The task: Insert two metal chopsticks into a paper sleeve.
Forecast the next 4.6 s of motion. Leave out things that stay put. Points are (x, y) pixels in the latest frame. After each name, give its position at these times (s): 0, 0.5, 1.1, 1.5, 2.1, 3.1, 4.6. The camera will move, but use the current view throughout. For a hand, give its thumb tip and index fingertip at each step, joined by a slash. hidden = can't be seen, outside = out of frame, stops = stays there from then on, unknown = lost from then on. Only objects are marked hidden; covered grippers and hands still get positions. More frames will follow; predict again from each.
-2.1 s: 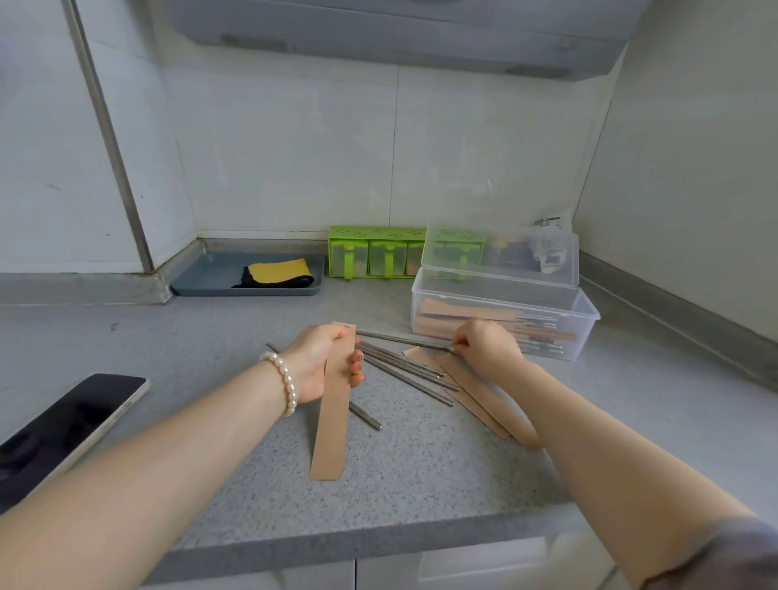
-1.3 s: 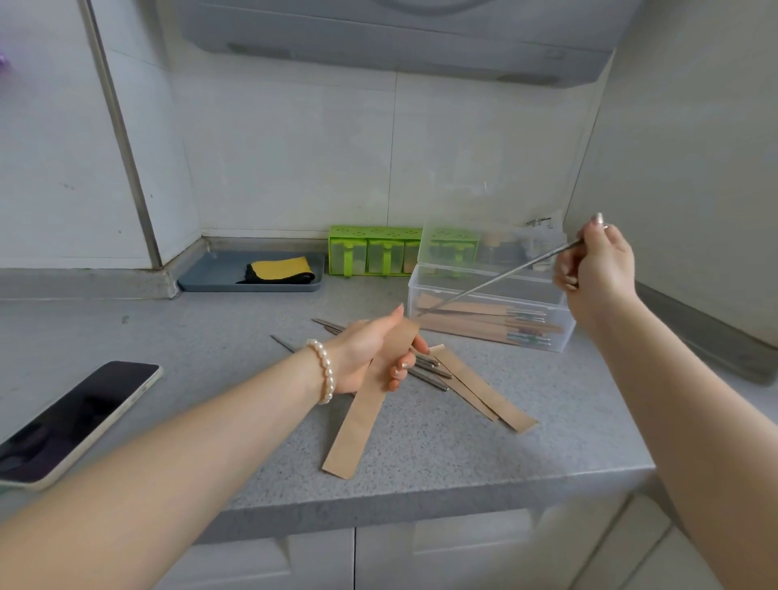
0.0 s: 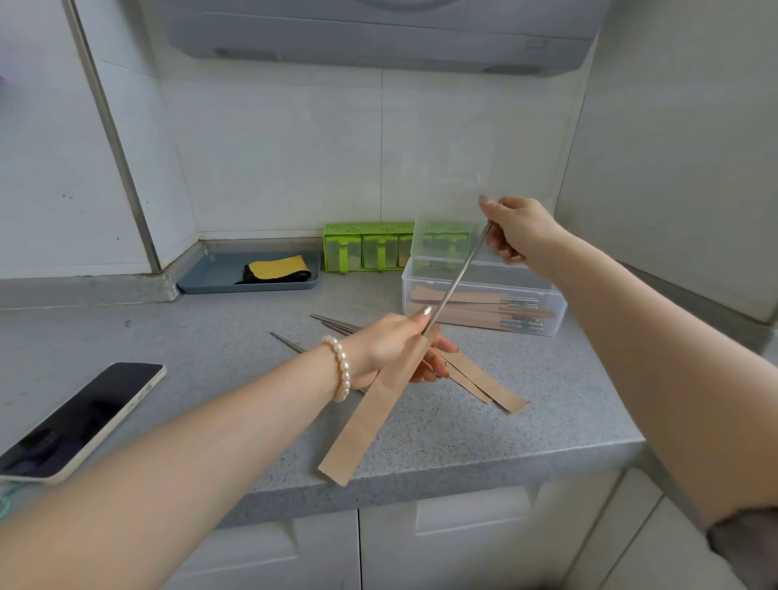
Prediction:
brown paper sleeve: (377, 405) (377, 399) (357, 392) (327, 392) (336, 397) (359, 412) (349, 419)
metal chopstick: (456, 282) (417, 314) (396, 310) (363, 309) (375, 315) (413, 330) (402, 337)
metal chopstick: hidden hidden hidden (411, 348) (477, 239) (452, 276) (407, 340)
left hand: (429, 311)/(452, 354) (418, 295)/(445, 336) (394, 298)/(420, 335) (363, 299)/(388, 333) (374, 309)/(399, 343) (414, 318)/(442, 357) (409, 326)/(435, 358)
right hand: (481, 196)/(494, 220) (425, 257)/(435, 273) (431, 283)/(429, 311) (417, 342)/(422, 339) (483, 229)/(475, 234) (494, 184)/(488, 218) (413, 295)/(406, 314)

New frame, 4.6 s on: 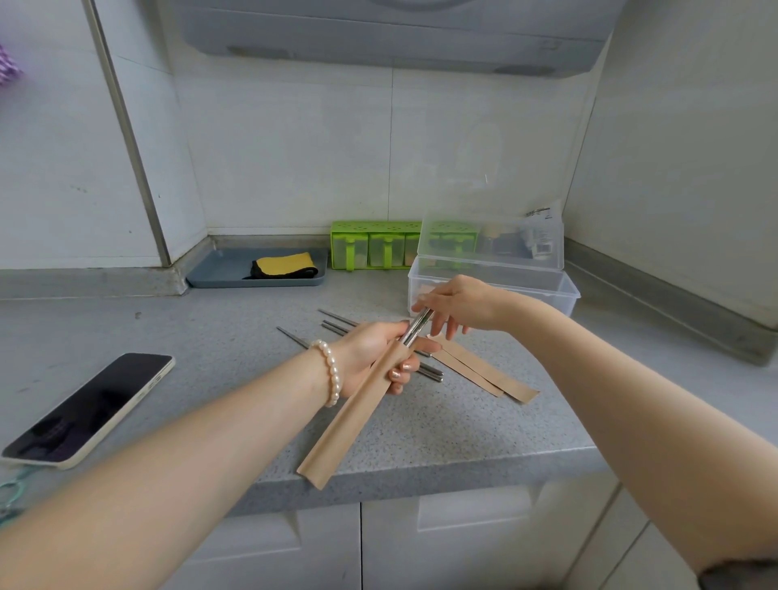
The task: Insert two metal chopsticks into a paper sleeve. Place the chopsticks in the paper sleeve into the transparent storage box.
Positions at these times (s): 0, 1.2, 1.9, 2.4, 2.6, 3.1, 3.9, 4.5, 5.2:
brown paper sleeve: (354, 414) (497, 272) (463, 300) hidden hidden hidden hidden hidden hidden
brown paper sleeve: (486, 370) (486, 370) (481, 362) (465, 342) (467, 346) (432, 323) (435, 312) (455, 354) (351, 335)
metal chopstick: (407, 335) (536, 265) hidden hidden hidden hidden hidden hidden hidden
metal chopstick: (412, 337) (537, 269) hidden hidden hidden hidden hidden hidden hidden
left hand: (415, 323)/(439, 356) (407, 326)/(408, 328) (406, 345)/(408, 347) (427, 335)/(420, 298) (457, 341)/(438, 314) (405, 323)/(399, 325) (379, 287)/(384, 284) (410, 298)/(401, 283) (340, 268)/(349, 269)
right hand: (419, 293)/(412, 312) (576, 247)/(568, 261) (475, 365)/(490, 359) (458, 344)/(466, 327) (438, 340)/(441, 320) (474, 312)/(483, 291) (504, 340)/(495, 314) (417, 307)/(417, 319) (406, 323)/(408, 327)

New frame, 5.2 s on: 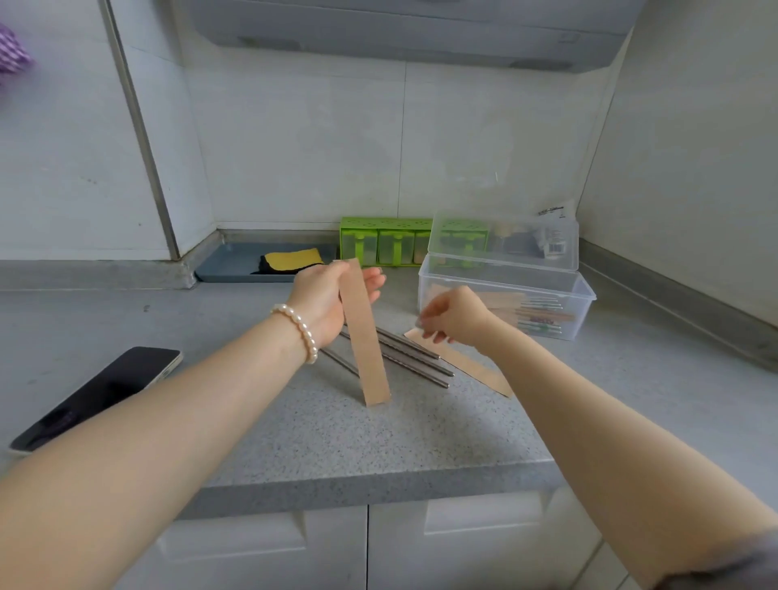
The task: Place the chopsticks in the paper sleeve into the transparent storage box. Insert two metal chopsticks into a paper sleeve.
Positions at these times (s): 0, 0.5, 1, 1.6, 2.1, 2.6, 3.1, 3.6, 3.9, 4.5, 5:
brown paper sleeve: (363, 333) (346, 349) (373, 364) (387, 379) (383, 387) (381, 395) (389, 393) (396, 399) (407, 409) (407, 407) (381, 404)
metal chopstick: (401, 350) (401, 350) (395, 319) (500, 269) (510, 263) (513, 268) (519, 265) (509, 268) (490, 265) (441, 316) (414, 320)
left hand: (351, 265)/(360, 265) (348, 280)/(351, 282) (373, 296)/(379, 300) (402, 285)/(430, 319) (409, 291)/(441, 335) (425, 317)/(445, 352) (422, 311)/(448, 349) (430, 314)/(456, 347) (445, 321)/(469, 360) (433, 312)/(459, 348) (414, 312)/(437, 345)
right hand: (417, 322)/(419, 325) (412, 355)/(428, 352) (427, 318)/(426, 323) (541, 225)/(537, 241) (561, 213)/(547, 235) (548, 211)/(539, 235) (563, 211)/(553, 234) (539, 211)/(534, 237) (493, 202)/(498, 229) (425, 295)/(432, 279) (423, 271)/(417, 281)

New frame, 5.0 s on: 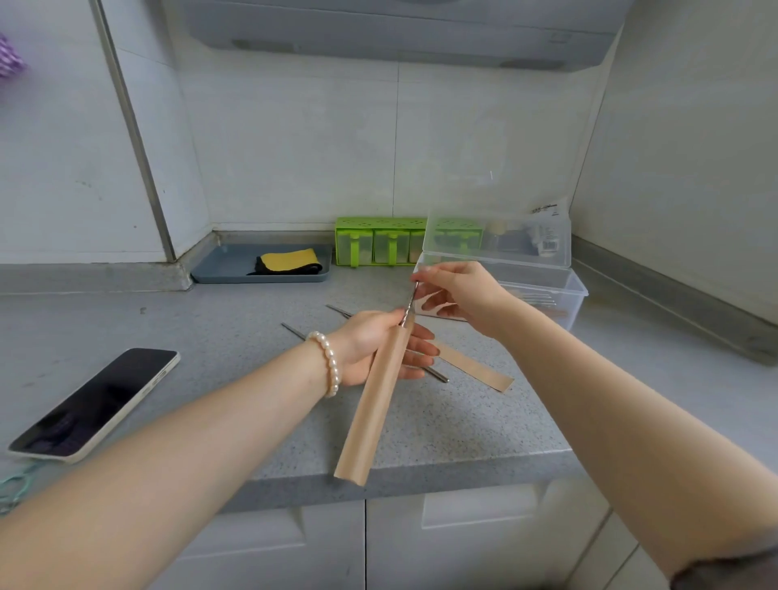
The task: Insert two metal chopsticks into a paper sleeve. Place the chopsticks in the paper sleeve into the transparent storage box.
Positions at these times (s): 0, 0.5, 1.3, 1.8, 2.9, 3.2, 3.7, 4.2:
brown paper sleeve: (377, 400) (354, 395) (392, 407) (398, 417) (387, 419) (433, 324) (506, 270) (468, 290)
metal chopstick: (406, 316) (388, 314) (437, 321) (451, 336) (431, 337) (499, 282) (559, 264) hidden
metal chopstick: (432, 372) (402, 356) (518, 259) (486, 288) (446, 341) (510, 283) (565, 263) hidden
left hand: (408, 310)/(431, 342) (387, 309)/(410, 338) (438, 326)/(464, 355) (452, 332)/(479, 367) (437, 326)/(464, 358) (417, 270)/(426, 291) (414, 312)/(414, 332) (407, 327)/(404, 343)
right hand: (417, 269)/(412, 279) (416, 363)/(431, 366) (580, 197)/(561, 216) (491, 237)/(488, 251) (445, 305)/(445, 306) (529, 266)/(529, 262) (596, 260)/(594, 255) (523, 260)/(515, 274)

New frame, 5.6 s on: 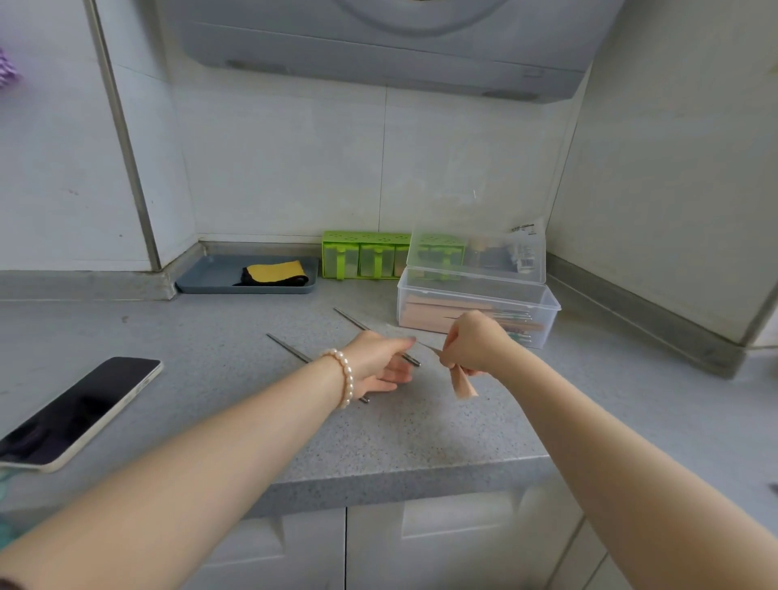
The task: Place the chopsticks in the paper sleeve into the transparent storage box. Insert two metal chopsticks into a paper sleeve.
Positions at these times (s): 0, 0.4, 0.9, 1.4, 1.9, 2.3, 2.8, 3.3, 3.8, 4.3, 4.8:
brown paper sleeve: (452, 369) (392, 347) (363, 359) (353, 366) (339, 369) (370, 375) (381, 384) (377, 393) (394, 398) stops
metal chopstick: (363, 327) (363, 327) (363, 327) (363, 327) (384, 345) (461, 268) (513, 268) (506, 270) (507, 276) (481, 293) (434, 327)
left hand: (416, 342)/(411, 354) (381, 285)/(403, 300) (390, 290)/(401, 321) (392, 304)/(385, 317) (361, 304)/(372, 321) (403, 324)/(414, 333) (422, 335)/(434, 339) (418, 342)/(425, 346) (420, 333)/(431, 348) (432, 339)/(448, 366) (425, 330)/(440, 353)
right hand: (449, 359)/(452, 360) (390, 352)/(408, 351) (394, 281)/(395, 293) (404, 317)/(407, 323) (405, 352)/(417, 354) (495, 243)/(494, 248) (594, 211)/(580, 237) (581, 206)/(573, 235) (579, 213)/(573, 242) (510, 233)/(515, 253) (449, 278)/(449, 289)

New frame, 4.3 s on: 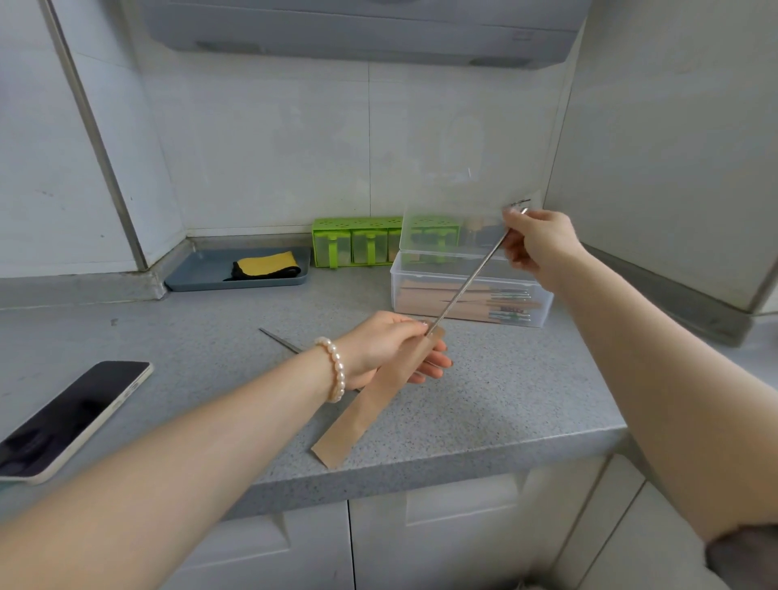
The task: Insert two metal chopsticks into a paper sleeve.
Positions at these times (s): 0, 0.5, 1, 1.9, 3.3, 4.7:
brown paper sleeve: (379, 394) (385, 393) (366, 385) (319, 360) (372, 378) (470, 249)
metal chopstick: (474, 274) (427, 313) (406, 308) (351, 283) (421, 307) (524, 236)
metal chopstick: (292, 348) (292, 348) (292, 348) (356, 332) (438, 286) (518, 220)
left hand: (425, 325)/(443, 353) (418, 316)/(435, 339) (402, 306)/(421, 328) (350, 276)/(368, 304) (416, 297)/(435, 331) (423, 238)/(430, 236)
right hand: (502, 209)/(508, 229) (441, 260)/(442, 272) (411, 265)/(424, 275) (374, 335)/(378, 346) (443, 256)/(463, 243) (560, 239)/(562, 237)

